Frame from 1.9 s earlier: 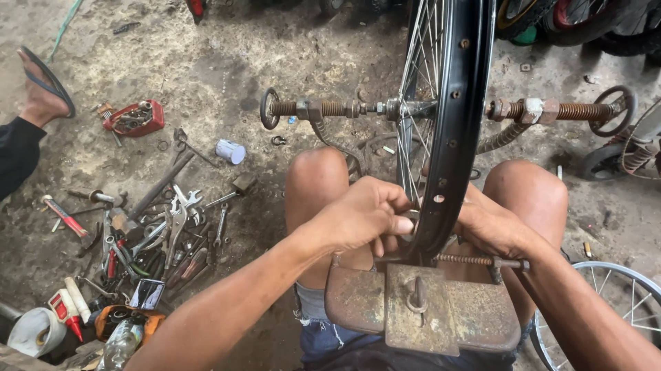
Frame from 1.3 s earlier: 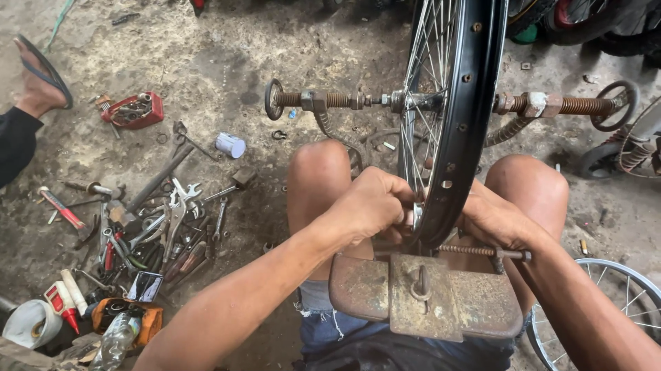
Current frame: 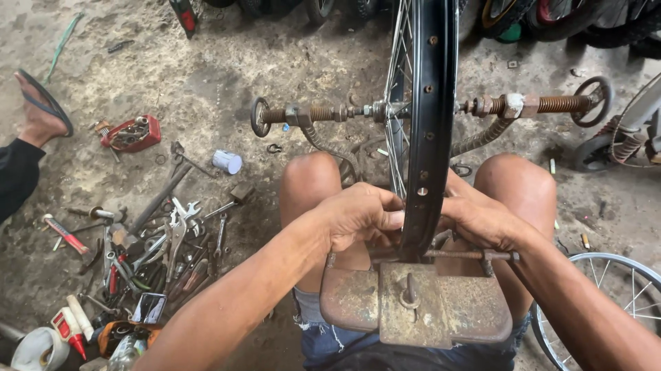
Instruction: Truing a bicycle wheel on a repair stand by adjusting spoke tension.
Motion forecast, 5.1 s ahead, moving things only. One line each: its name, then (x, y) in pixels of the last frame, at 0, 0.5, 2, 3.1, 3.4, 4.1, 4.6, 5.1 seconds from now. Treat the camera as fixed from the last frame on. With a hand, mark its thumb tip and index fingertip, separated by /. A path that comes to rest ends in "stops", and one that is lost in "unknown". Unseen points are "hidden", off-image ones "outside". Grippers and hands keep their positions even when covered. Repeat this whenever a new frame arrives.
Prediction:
black-rimmed bicycle wheel: (421, 115) (426, 115) (421, 122) (399, 105) (423, 94) (425, 96) (427, 104) (431, 101)
round silver spoke wrench: hidden hidden hidden hidden hidden (394, 178) (324, 173) (342, 191)
left hand: (406, 219)/(414, 219) (410, 222)/(407, 225) (423, 221)/(396, 230) (411, 205)/(424, 198) (407, 204)/(400, 208) (394, 174)/(387, 183) (322, 171)/(317, 178) (338, 189)/(334, 190)
right hand: (420, 204)/(411, 175) (421, 209)/(409, 180) (417, 214)/(402, 188) (419, 200)/(417, 162) (427, 196)/(411, 161) (428, 205)/(411, 192) (441, 207)/(438, 185) (442, 215)/(446, 182)

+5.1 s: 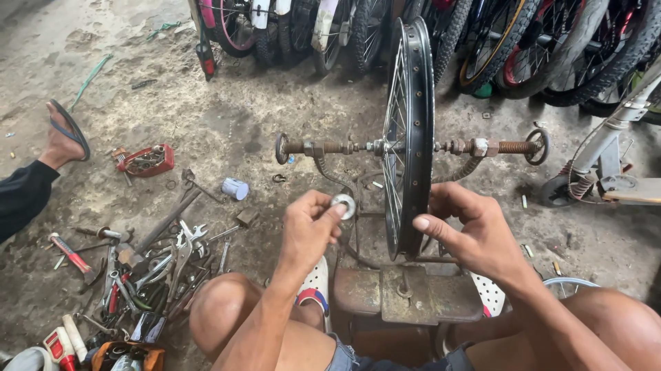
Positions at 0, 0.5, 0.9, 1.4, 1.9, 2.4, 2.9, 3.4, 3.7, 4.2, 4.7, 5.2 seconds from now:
round silver spoke wrench: (343, 207) (373, 221) (374, 221) (380, 221) (386, 235) hidden hidden hidden hidden (391, 231) (387, 221) (398, 232)
left hand: (340, 206)/(337, 207) (372, 221)/(369, 221) (372, 222)/(371, 218) (378, 220)/(377, 218) (391, 231)/(390, 231) (391, 234)/(399, 233) (389, 236)/(390, 238) (391, 233)/(391, 231) (394, 237)/(390, 241) (397, 235)/(389, 236) (383, 219)/(382, 218) (393, 232)/(397, 230)
right hand: (418, 222)/(421, 200) (419, 232)/(429, 227) (424, 228)/(422, 238) (411, 208)/(406, 191) (406, 223)/(393, 191) (407, 221)/(394, 192) (405, 225)/(392, 191) (401, 230)/(390, 207) (408, 238)/(390, 212) (407, 235)/(398, 218) (420, 221)/(407, 209) (414, 224)/(403, 212)

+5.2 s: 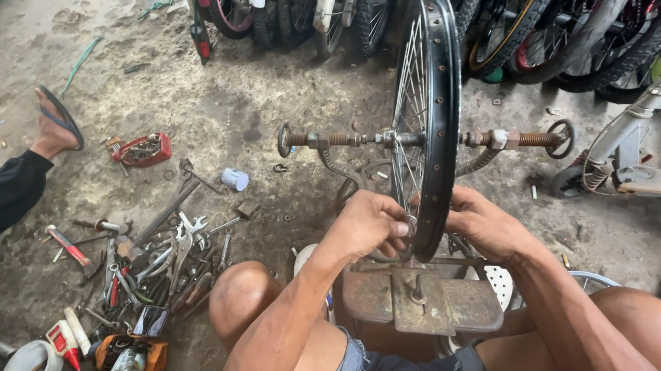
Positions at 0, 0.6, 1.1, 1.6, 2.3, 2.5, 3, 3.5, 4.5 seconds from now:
right hand: (427, 218)/(415, 204) (421, 221)/(409, 211) (421, 218)/(405, 208) (420, 218)/(408, 209) (420, 218)/(418, 216) (418, 221)/(411, 214) (416, 220)/(406, 207) (422, 229)/(413, 219) (424, 224)/(420, 215)

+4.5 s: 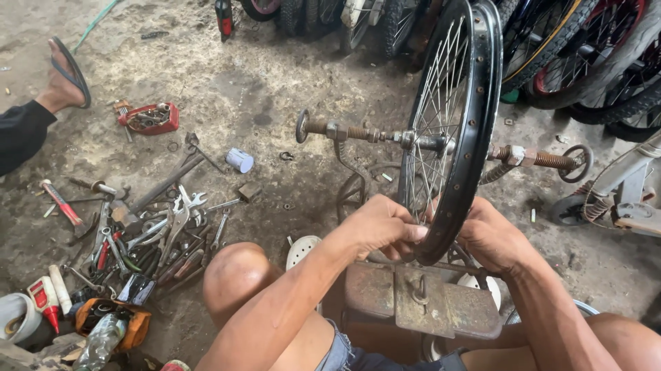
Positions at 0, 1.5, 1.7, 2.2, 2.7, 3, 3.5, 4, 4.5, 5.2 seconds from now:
left hand: (424, 234)/(420, 239) (413, 240)/(412, 239) (414, 241)/(417, 241) (418, 239)/(412, 243) (416, 239)/(422, 238) (422, 239)/(420, 242) (420, 238)/(421, 243) (417, 240)/(405, 248) (421, 241)/(413, 244) (393, 185)/(388, 189)
right hand: (438, 231)/(435, 221) (434, 235)/(422, 220) (434, 235)/(422, 220) (431, 234)/(424, 216) (436, 232)/(425, 215) (435, 233)/(422, 213) (434, 236)/(425, 219) (434, 238)/(424, 224) (436, 239)/(424, 222) (434, 237)/(428, 219)

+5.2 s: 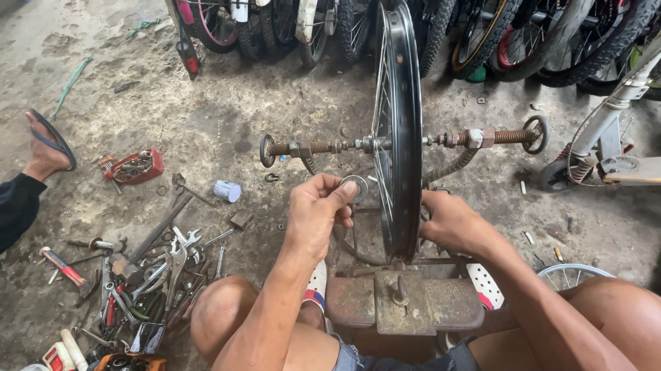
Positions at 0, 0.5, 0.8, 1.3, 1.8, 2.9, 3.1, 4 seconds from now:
round silver spoke wrench: (353, 189) (360, 195) (369, 210) (361, 201) (364, 203) (362, 200) stops
left hand: (352, 185)/(349, 189) (359, 192)/(356, 194) (368, 207)/(365, 206) (361, 197)/(358, 197) (364, 198)/(360, 200) (362, 196)/(357, 197) (360, 195)/(355, 195) (359, 193)/(354, 193)
right hand: (408, 226)/(402, 209) (413, 187)/(411, 199) (407, 195)/(402, 197) (401, 222)/(389, 201) (408, 211)/(393, 209) (414, 185)/(408, 191) (426, 206)/(420, 194) (417, 251)/(416, 240)

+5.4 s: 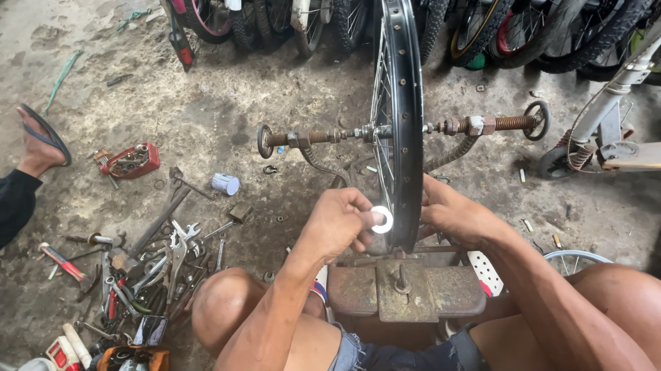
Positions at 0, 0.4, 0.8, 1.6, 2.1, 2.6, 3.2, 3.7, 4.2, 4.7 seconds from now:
black-rimmed bicycle wheel: (398, 127) (405, 127) (395, 129) (356, 129) (362, 129) (364, 127) (352, 130) (348, 129) (343, 128) (349, 129)
left hand: (380, 215)/(374, 216) (374, 213)/(368, 214) (367, 212)/(362, 213) (362, 211)/(364, 208) (360, 202)/(362, 199) (362, 205)/(364, 204) (379, 211)/(368, 210) (377, 217)/(373, 218) (384, 221)/(381, 219) (389, 223)/(377, 224)
right hand: (406, 213)/(393, 189) (412, 211)/(400, 190) (402, 205)/(392, 200) (392, 188)/(381, 181) (390, 193)/(386, 182) (394, 195)/(392, 183) (395, 201)/(391, 183) (394, 197)/(391, 185) (394, 196)/(393, 185) (400, 175)/(390, 181)

